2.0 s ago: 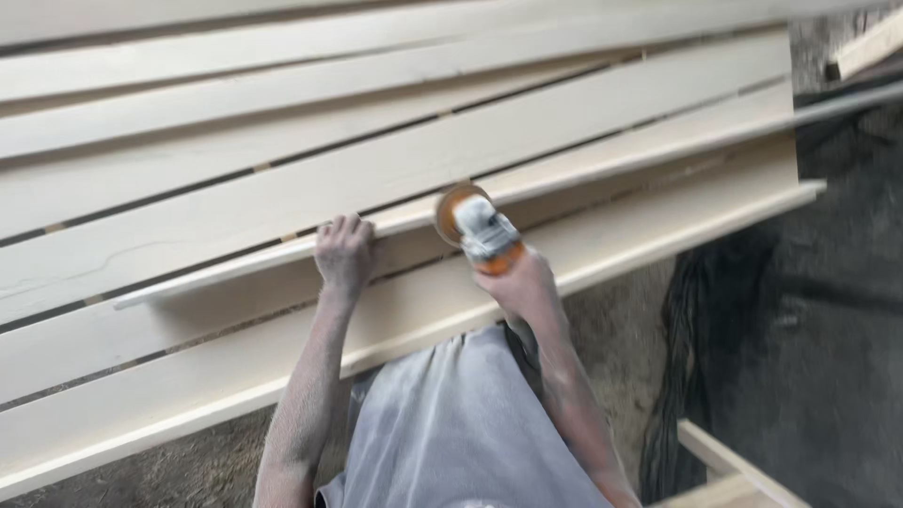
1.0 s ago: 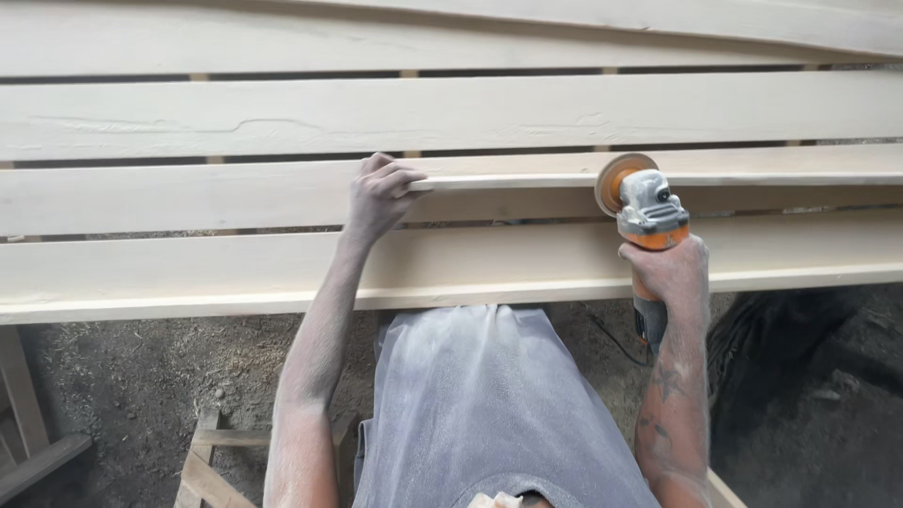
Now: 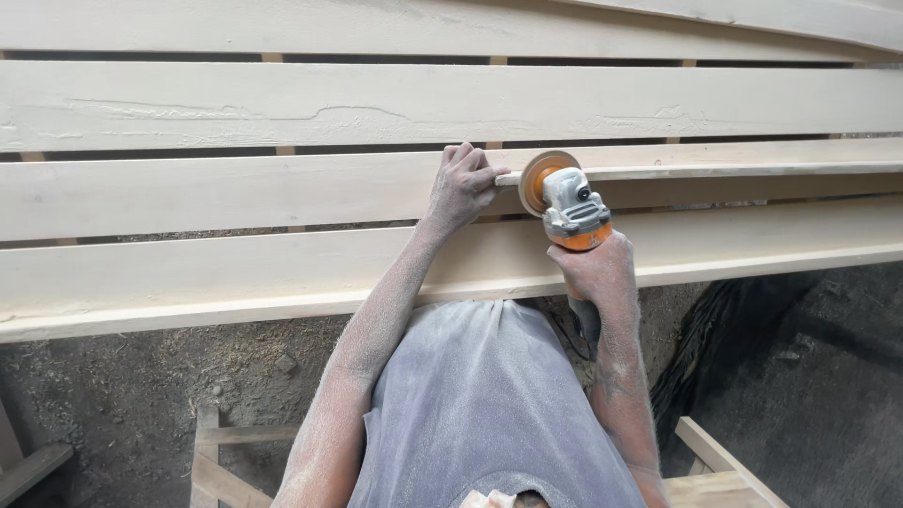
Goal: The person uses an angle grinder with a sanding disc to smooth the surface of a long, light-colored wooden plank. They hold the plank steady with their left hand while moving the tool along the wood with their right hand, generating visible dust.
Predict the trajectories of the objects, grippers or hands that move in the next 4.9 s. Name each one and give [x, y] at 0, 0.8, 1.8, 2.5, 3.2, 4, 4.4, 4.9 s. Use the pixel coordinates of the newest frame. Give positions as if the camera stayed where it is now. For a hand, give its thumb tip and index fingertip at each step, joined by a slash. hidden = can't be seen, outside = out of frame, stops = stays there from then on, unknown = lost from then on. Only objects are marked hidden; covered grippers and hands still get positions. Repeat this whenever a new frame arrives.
orange and gray angle grinder: [576, 219] [739, 215] [753, 201] [813, 199] [684, 222] [686, 229] [688, 212] [692, 208]
long narrow light wooden plank: [703, 174] [777, 168] [839, 167] [857, 174] [868, 153] [774, 151] [771, 138] [788, 135]
left hand: [499, 182]/[507, 172] [496, 178]/[506, 168] [501, 174]/[515, 159] [508, 172]/[518, 156] [538, 171]/[528, 181] [518, 156]/[494, 168] [517, 170]/[517, 137] [492, 163]/[511, 135]
right hand: [550, 252]/[569, 242] [706, 239]/[726, 231] [722, 226]/[740, 218] [781, 222]/[798, 213] [662, 257]/[680, 238] [654, 260]/[673, 245] [657, 243]/[674, 232] [656, 239]/[678, 222]

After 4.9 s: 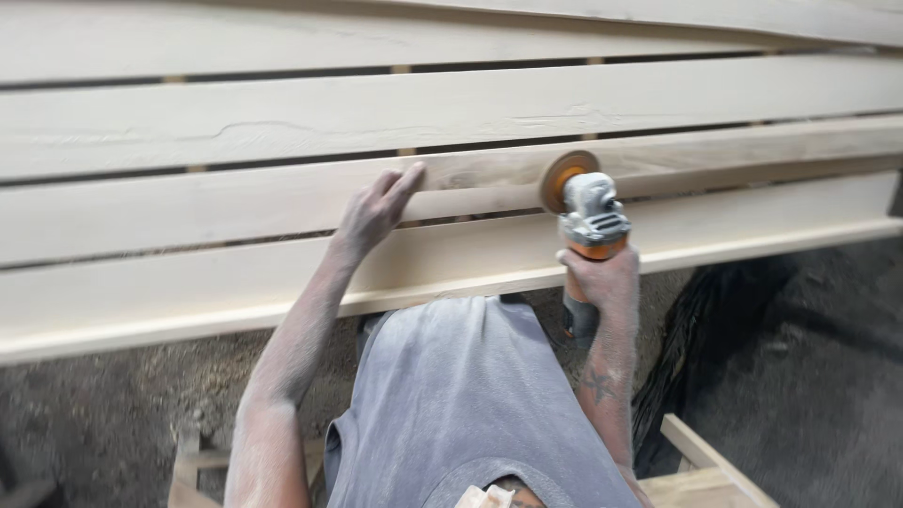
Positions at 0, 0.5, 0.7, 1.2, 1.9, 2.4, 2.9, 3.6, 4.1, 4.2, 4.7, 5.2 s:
orange and gray angle grinder: [594, 226] [601, 226] [588, 215] [488, 217] [470, 218] [595, 212] [541, 209] [709, 200] [630, 213] [578, 206] [588, 199] [698, 183]
long narrow light wooden plank: [667, 154] [676, 166] [639, 168] [593, 168] [592, 163] [641, 162] [634, 164] [693, 148] [670, 155] [672, 161] [639, 157] [645, 151]
left hand: [407, 191]/[418, 165] [423, 201]/[425, 188] [419, 201]/[418, 187] [409, 199]/[407, 188] [410, 199]/[410, 189] [409, 200]/[410, 189] [414, 198]/[414, 191] [397, 193]/[399, 182] [350, 184]/[343, 167] [389, 188]/[381, 164] [415, 187]/[395, 180] [408, 184]/[390, 174]
right hand: [562, 257]/[586, 239] [571, 257]/[593, 242] [563, 249]/[580, 238] [471, 253]/[493, 236] [450, 254]/[475, 237] [568, 242]/[593, 229] [520, 241]/[543, 226] [676, 223]/[691, 216] [599, 248]/[624, 236] [560, 242]/[586, 224] [568, 234]/[591, 219] [665, 206]/[682, 195]

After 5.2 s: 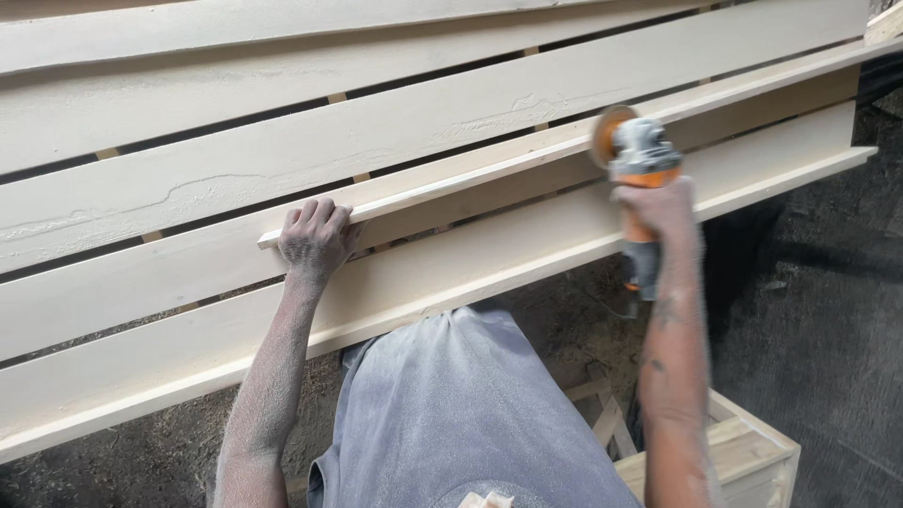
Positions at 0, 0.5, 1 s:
orange and gray angle grinder: [643, 167] [591, 175] [695, 193]
long narrow light wooden plank: [586, 145] [595, 146] [545, 182]
left hand: [363, 220]/[343, 214] [358, 217]/[343, 212] [260, 261]/[243, 261]
right hand: [616, 195]/[632, 179] [570, 215]/[592, 199] [668, 216]/[684, 200]

